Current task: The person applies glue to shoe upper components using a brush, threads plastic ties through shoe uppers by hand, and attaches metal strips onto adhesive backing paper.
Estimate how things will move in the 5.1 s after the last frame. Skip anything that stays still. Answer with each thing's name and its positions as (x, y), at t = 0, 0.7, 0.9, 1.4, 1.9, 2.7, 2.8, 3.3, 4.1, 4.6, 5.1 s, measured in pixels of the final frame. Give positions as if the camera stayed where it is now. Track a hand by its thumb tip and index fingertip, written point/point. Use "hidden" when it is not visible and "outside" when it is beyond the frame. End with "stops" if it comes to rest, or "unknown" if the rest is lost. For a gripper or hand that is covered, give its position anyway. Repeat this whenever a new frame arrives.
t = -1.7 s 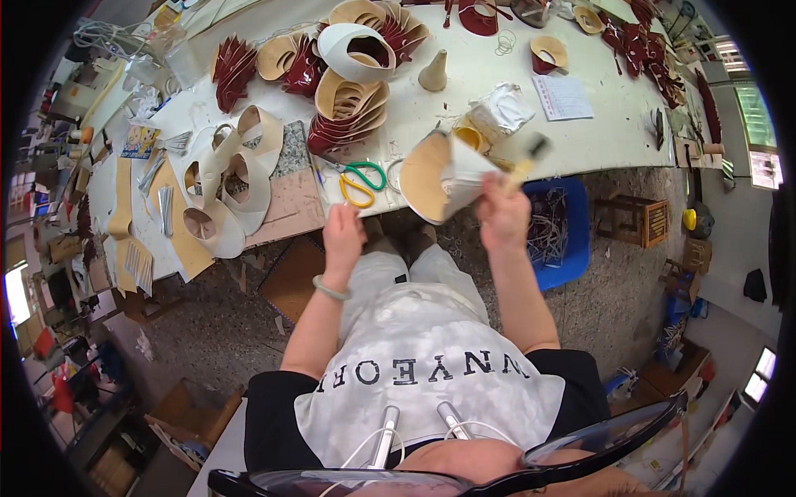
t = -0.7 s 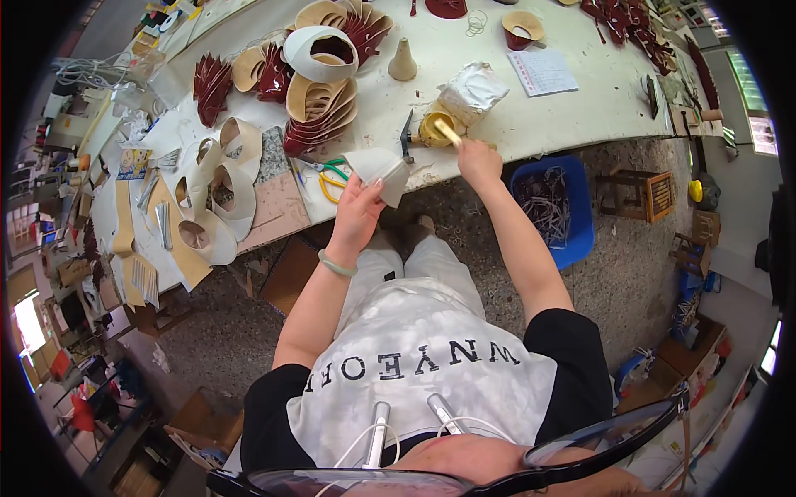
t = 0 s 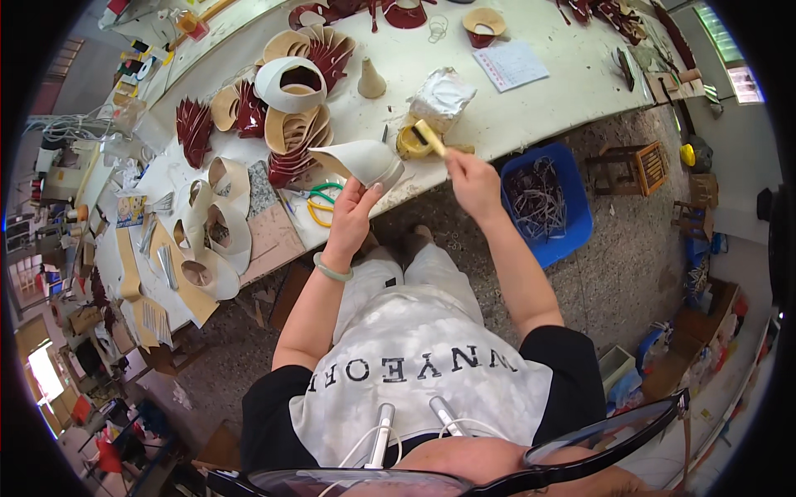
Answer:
wooden-handled glue brush: (432, 139) (391, 183) (405, 173) (384, 163) (372, 186) (396, 181) (397, 168) (384, 168) (429, 139) (430, 154) (373, 198)
white shoe upper: (363, 163) (358, 181) (358, 185) (343, 168) (338, 173) (360, 193) (357, 204) (347, 208) (358, 211) (361, 198) (348, 216)
left hand: (379, 183)/(379, 163) (329, 179)/(338, 163) (327, 183)/(337, 166) (356, 193)/(360, 170) (339, 191)/(342, 167) (314, 193)/(328, 179) (313, 196)/(326, 183) (310, 200)/(323, 188) (358, 234)/(354, 209) (357, 230)/(348, 206) (334, 249)/(327, 226)
right hand: (439, 167)/(440, 158) (417, 190)/(415, 181) (422, 191)/(422, 185) (413, 180)/(410, 167) (398, 197)/(397, 190) (416, 191)/(414, 184) (414, 188)/(412, 182) (402, 182)/(403, 169) (437, 151)/(448, 152) (442, 169)/(444, 172) (391, 195)/(399, 193)

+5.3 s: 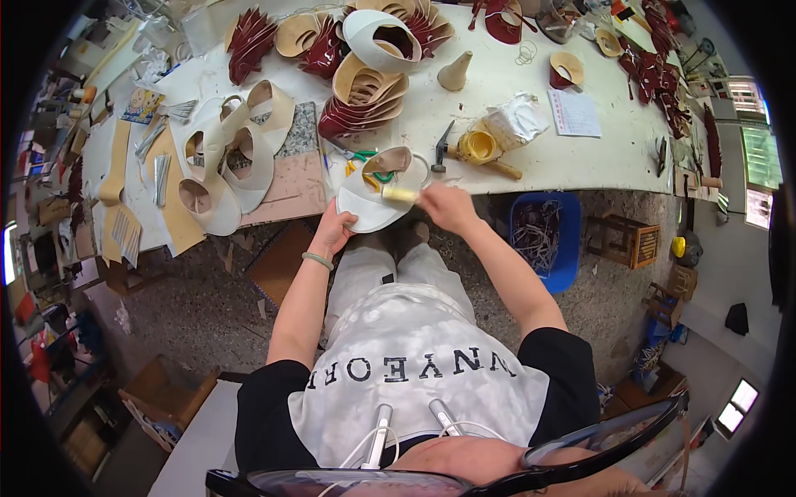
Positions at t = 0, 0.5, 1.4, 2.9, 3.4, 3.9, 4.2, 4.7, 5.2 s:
wooden-handled glue brush: (400, 195) (393, 187) (418, 142) (469, 189) (492, 150) (486, 160) (480, 169) (436, 180) (414, 178)
white shoe upper: (379, 191) (384, 192) (389, 197) (397, 176) (383, 171) (397, 161) (399, 152) (402, 156) (367, 164)
left hand: (354, 218)/(352, 194) (372, 218)/(362, 188) (377, 227)/(369, 198) (355, 200)/(364, 179) (353, 174)/(370, 162) (376, 162)/(389, 150) (391, 160)/(400, 149) (387, 163)/(394, 148) (364, 176)/(373, 162)
right hand: (422, 201)/(429, 199) (414, 196)/(417, 192) (434, 153)/(440, 154) (434, 194)/(443, 200) (495, 165)/(499, 171) (491, 182)/(492, 180) (487, 190)/(486, 194) (449, 202)/(452, 195) (433, 197)/(439, 196)

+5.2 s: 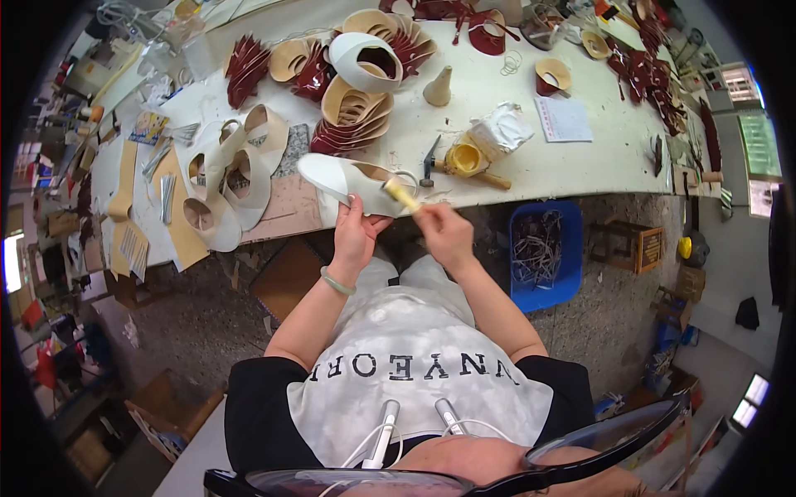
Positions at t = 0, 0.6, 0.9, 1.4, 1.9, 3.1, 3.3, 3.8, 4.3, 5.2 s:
wooden-handled glue brush: (403, 196) (432, 204) (418, 196) (411, 106) (412, 55) (469, 168) (475, 183) (490, 161) (482, 165) (464, 168)
white shoe upper: (354, 184) (255, 157) (165, 153) (199, 208) stops
white shoe upper: (366, 61) (366, 61) (366, 61) (366, 61) (363, 68) (415, 169) (416, 159) (429, 156) (415, 164) (410, 194)
left hand: (354, 195)/(364, 182) (235, 177)/(246, 160) (149, 179)/(154, 163) (198, 233)/(200, 222) (290, 192)/(284, 177) (419, 186)/(418, 160) (428, 182)/(427, 156) (445, 198)/(449, 172) (410, 182)/(416, 151) (378, 174)/(396, 164)
right hand: (421, 213)/(428, 212) (445, 219)/(448, 221) (431, 211)/(434, 212) (405, 126)/(414, 107) (390, 83)/(395, 74) (480, 180)/(484, 185) (485, 199)/(486, 204) (496, 185)/(497, 178) (489, 189)/(491, 184) (466, 194)/(470, 186)

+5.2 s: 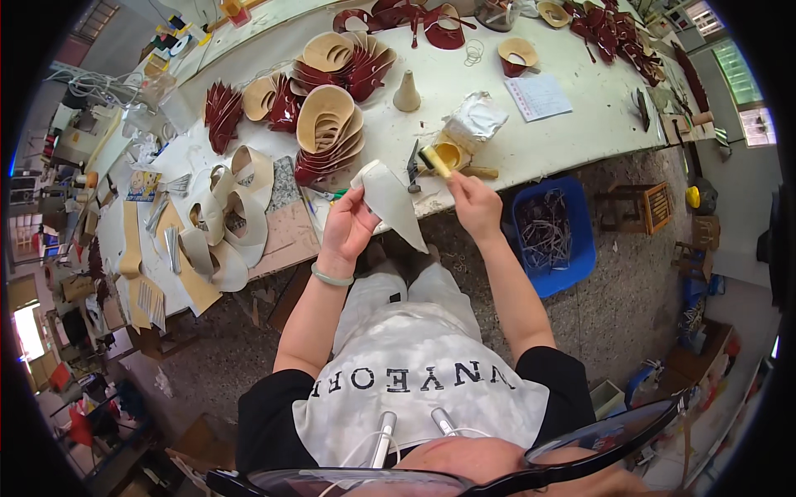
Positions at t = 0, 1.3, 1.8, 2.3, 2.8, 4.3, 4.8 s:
wooden-handled glue brush: (438, 164) (453, 158) (406, 205) (387, 187) (358, 219) (357, 206) (352, 200)
white shoe upper: (391, 201) (378, 203) (381, 210) (370, 216) (378, 221) (363, 204) (361, 218)
left hand: (356, 189)/(371, 176) (378, 225)/(369, 199) (377, 239)/(368, 218) (361, 246)/(353, 225) (379, 251)/(365, 227) (363, 225)/(353, 201) (353, 232)/(352, 205)
right hand: (445, 189)/(448, 181) (467, 167)/(475, 165) (430, 218)/(430, 211) (420, 188)/(422, 185) (389, 205)/(395, 204) (391, 209)/(393, 205) (387, 205)/(383, 196)

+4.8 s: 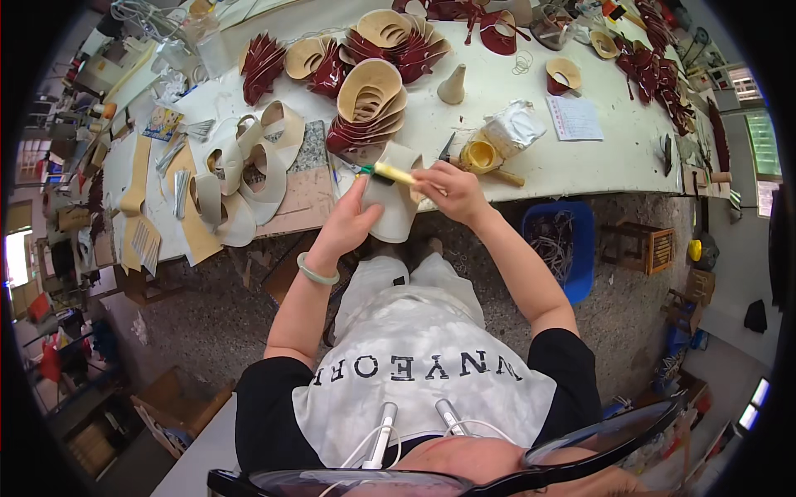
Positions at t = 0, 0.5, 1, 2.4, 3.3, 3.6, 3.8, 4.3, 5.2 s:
wooden-handled glue brush: (394, 174) (508, 153) (487, 164) (475, 160) (475, 160) hidden hidden hidden hidden
white shoe upper: (393, 195) (363, 194) (349, 199) (338, 199) (307, 189) stops
beige cone: (453, 86) (453, 86) (453, 86) (487, 88) (488, 156) (487, 159) (483, 161) (477, 152) (578, 158)
foil-covered glue container: (502, 137) (502, 137) (502, 137) (502, 137) (502, 137) (502, 137) (502, 137) (502, 137) (560, 141)
left hand: (381, 207)/(385, 181) (333, 217)/(345, 215) (326, 223)/(336, 222) (287, 228)/(284, 217) (318, 227)/(308, 216) (345, 218)/(345, 211) (362, 217)/(364, 211) (399, 201)/(401, 196) (562, 105)/(551, 126)
right hand: (420, 188)/(418, 179) (518, 176)/(511, 170) (493, 191)/(497, 187) (497, 104)/(509, 86) (501, 166)/(503, 153) (502, 169)/(508, 159) (498, 171)/(505, 163) (496, 160)/(496, 163) (572, 174)/(567, 163)

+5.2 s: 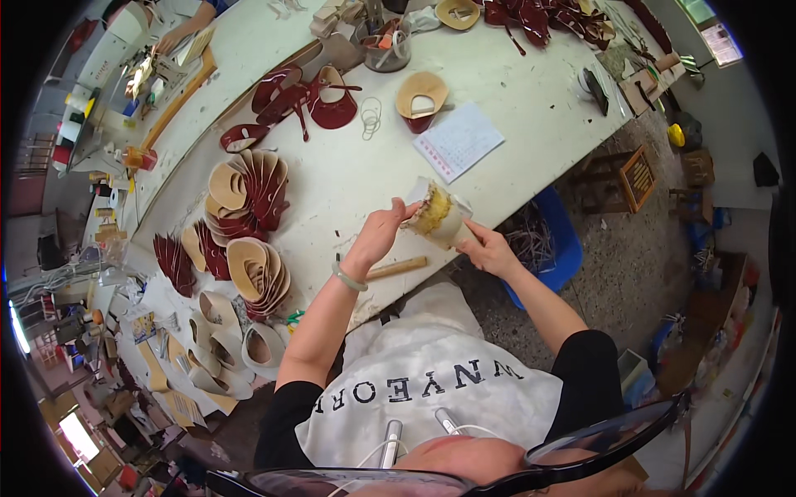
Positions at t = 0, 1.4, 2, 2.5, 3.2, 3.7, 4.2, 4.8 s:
beige cone: (455, 231) (434, 207) (434, 207) (434, 207) (434, 207) (434, 207) hidden hidden
foil-covered glue container: (435, 209) (411, 192) stops
red patent shoe upper: (422, 99) (302, 263) (289, 268) (228, 253) (281, 259) (289, 259) (282, 238) (211, 227)
red patent shoe upper: (244, 137) (244, 137) (244, 137) (250, 136) (259, 256) (271, 258) (274, 235) (204, 225)
red patent shoe upper with strap: (279, 93) (279, 93) (279, 93) (279, 93) (279, 93) (279, 93) (279, 93) (254, 100)
left hand: (399, 197)/(414, 203) (275, 273)/(286, 257) (287, 291)/(286, 273) (220, 266)/(218, 245) (248, 264)/(259, 235) (276, 277)/(276, 254) (282, 255)/(280, 235) (207, 233)/(207, 218)
right hand: (460, 245)/(456, 224) (307, 219)/(298, 234) (285, 278)/(297, 271) (247, 125)/(254, 121) (234, 249)/(225, 245) (280, 235)/(285, 246) (287, 211)/(303, 208) (271, 93)/(271, 90)

